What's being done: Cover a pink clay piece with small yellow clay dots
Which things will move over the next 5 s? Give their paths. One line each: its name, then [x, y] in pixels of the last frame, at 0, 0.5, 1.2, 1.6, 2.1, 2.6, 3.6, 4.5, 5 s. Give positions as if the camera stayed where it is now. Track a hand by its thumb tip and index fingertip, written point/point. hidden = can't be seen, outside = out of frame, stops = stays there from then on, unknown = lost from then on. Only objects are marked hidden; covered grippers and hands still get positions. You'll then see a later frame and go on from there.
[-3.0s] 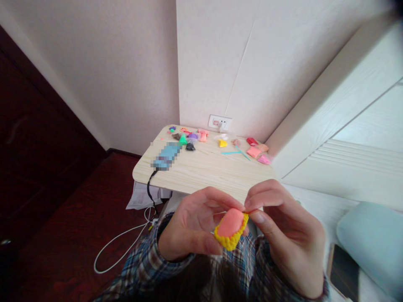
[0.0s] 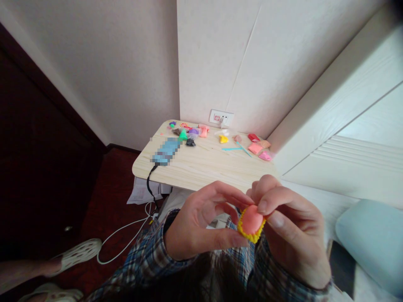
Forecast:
pink clay piece with yellow dots: [251, 223] [248, 218] [244, 209] [249, 211] [249, 209] [244, 208] [249, 228] [248, 227] [242, 211]
small yellow clay lump: hidden hidden hidden hidden hidden [236, 189] [245, 204] [243, 203] [234, 189]
left hand: [252, 256]/[245, 206] [248, 243]/[247, 205] [235, 214]/[249, 200] [240, 221]/[237, 200] [244, 235]/[240, 200] [245, 219]/[242, 201] [249, 241]/[239, 218] [251, 241]/[243, 221] [243, 225]/[240, 206]
right hand: [269, 212]/[259, 215] [283, 215]/[261, 210] [274, 218]/[262, 201] [260, 215]/[254, 203] [254, 217]/[250, 198] [240, 213]/[243, 198] [242, 204]/[242, 205] [244, 198]/[244, 208] [270, 195]/[267, 200]

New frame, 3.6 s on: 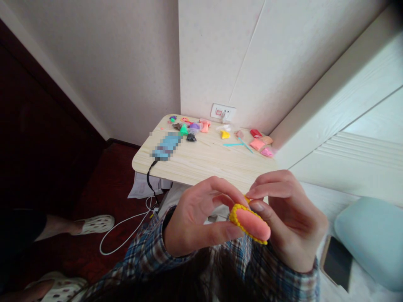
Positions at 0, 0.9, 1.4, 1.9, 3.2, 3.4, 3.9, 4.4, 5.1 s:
pink clay piece with yellow dots: [251, 224] [250, 222] [244, 207] [238, 201] [238, 202] [235, 201] [239, 202] [244, 206] [244, 210]
small yellow clay lump: [247, 200] [245, 198] [236, 184] hidden hidden hidden hidden hidden hidden
tiny yellow clay dot: hidden hidden [273, 195] [264, 196] [264, 189] [264, 190] [272, 196] hidden hidden
left hand: [251, 237]/[241, 213] [253, 237]/[244, 216] [244, 221]/[241, 202] [247, 212]/[250, 194] [250, 213]/[236, 195] [248, 213]/[235, 194] [251, 212]/[237, 194] [252, 212]/[241, 194] [253, 214]/[246, 202]
right hand: [243, 199]/[243, 200] [246, 194]/[245, 203] [273, 190]/[270, 196] [261, 193]/[262, 196] [258, 187]/[266, 189] [256, 189]/[262, 185] [267, 192]/[270, 197] [248, 201]/[246, 206] [248, 208]/[245, 198]

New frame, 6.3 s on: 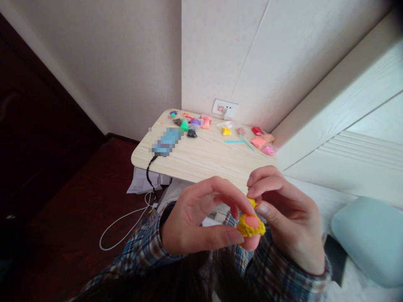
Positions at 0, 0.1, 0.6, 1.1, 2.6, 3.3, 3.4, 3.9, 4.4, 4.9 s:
pink clay piece with yellow dots: [251, 231] [254, 232] [255, 233] [248, 225] [250, 217] [248, 215] [250, 217] [249, 222] [249, 227] [250, 234]
small yellow clay lump: [252, 203] [255, 205] [256, 205] [251, 202] hidden hidden hidden [251, 199] [253, 204] [256, 210]
tiny yellow clay dot: hidden hidden hidden [273, 193] [263, 219] hidden hidden hidden hidden hidden
left hand: [248, 249]/[250, 215] [251, 253]/[252, 218] [255, 254]/[248, 218] [249, 247]/[246, 210] [256, 226]/[247, 207] [255, 227]/[250, 208] [255, 227]/[250, 208] [251, 231]/[247, 209] [246, 244]/[245, 211] [248, 255]/[242, 217]
right hand: [250, 201]/[247, 202] [250, 200]/[248, 203] [259, 186]/[257, 192] [267, 189]/[260, 196] [257, 220]/[258, 212] [263, 218]/[260, 203] [265, 213]/[264, 200] [273, 207]/[265, 195] [250, 198]/[245, 201] [252, 202]/[249, 209]

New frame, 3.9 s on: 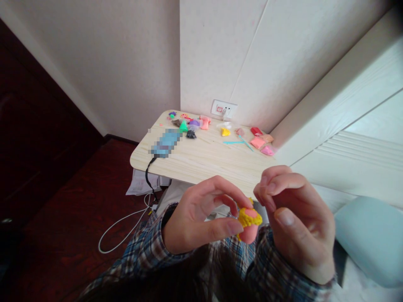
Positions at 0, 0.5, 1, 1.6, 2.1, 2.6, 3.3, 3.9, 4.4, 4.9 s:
pink clay piece with yellow dots: [249, 224] [248, 230] [250, 236] [244, 232] [246, 231] [242, 228] [243, 228] [241, 223] stops
small yellow clay lump: [251, 200] [252, 206] [256, 212] [251, 207] [252, 208] [249, 206] [251, 206] [248, 203] stops
tiny yellow clay dot: hidden hidden hidden hidden hidden [266, 187] [268, 185] [270, 183] [261, 175] hidden
left hand: [250, 234]/[246, 211] [246, 247]/[244, 214] [247, 258]/[242, 220] [244, 247]/[241, 217] [244, 249]/[243, 217] [244, 239]/[242, 215] [244, 239]/[243, 215] [242, 233]/[244, 212] [241, 229]/[244, 208] [243, 230]/[242, 210]
right hand: [272, 209]/[264, 196] [249, 199]/[244, 203] [251, 203]/[249, 210] [251, 204]/[244, 204] [251, 202]/[246, 205] [262, 182]/[255, 189] [264, 178]/[258, 186] [267, 180]/[260, 189] [263, 171]/[253, 180] [264, 170]/[258, 181]

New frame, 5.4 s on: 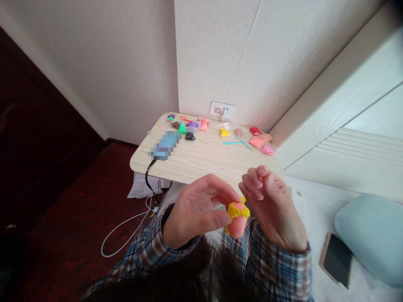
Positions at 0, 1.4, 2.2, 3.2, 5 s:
pink clay piece with yellow dots: [237, 218] [239, 205] stops
left hand: [235, 223]/[238, 204] [242, 206]/[233, 193] [253, 210]/[236, 193] [240, 205]/[233, 195] [239, 195]/[235, 193]
right hand: [263, 170]/[258, 184] [250, 198]/[247, 202] [241, 201]/[247, 203] [282, 190]/[263, 201] [263, 204]/[246, 197]

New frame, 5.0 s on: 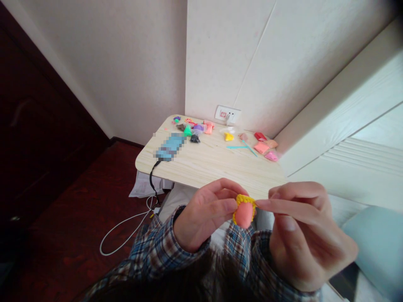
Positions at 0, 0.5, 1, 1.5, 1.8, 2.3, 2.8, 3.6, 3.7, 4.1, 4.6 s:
pink clay piece with yellow dots: [244, 211] [242, 211] [237, 213] [239, 214] [238, 212] [234, 210] [231, 209] [232, 209] [232, 210] [235, 208] [236, 208]
tiny yellow clay dot: hidden hidden hidden hidden hidden [272, 194] [280, 181] [269, 186] [265, 186] hidden hidden
left hand: [248, 202]/[242, 199] [247, 200]/[243, 199] [236, 203]/[238, 199] [237, 205]/[237, 202] [236, 202]/[236, 199] [233, 202]/[231, 200] [228, 199]/[227, 198] [230, 199]/[228, 199] [230, 200]/[228, 199] [232, 200]/[228, 198] [235, 199]/[231, 197]
right hand: [271, 212]/[254, 204] [263, 216]/[256, 204] [254, 202]/[250, 194] [249, 200]/[249, 206] [249, 198]/[250, 206] [268, 187]/[264, 194] [276, 176]/[267, 191] [267, 177]/[258, 191] [270, 175]/[255, 186] [265, 174]/[257, 191] [264, 179]/[260, 191]

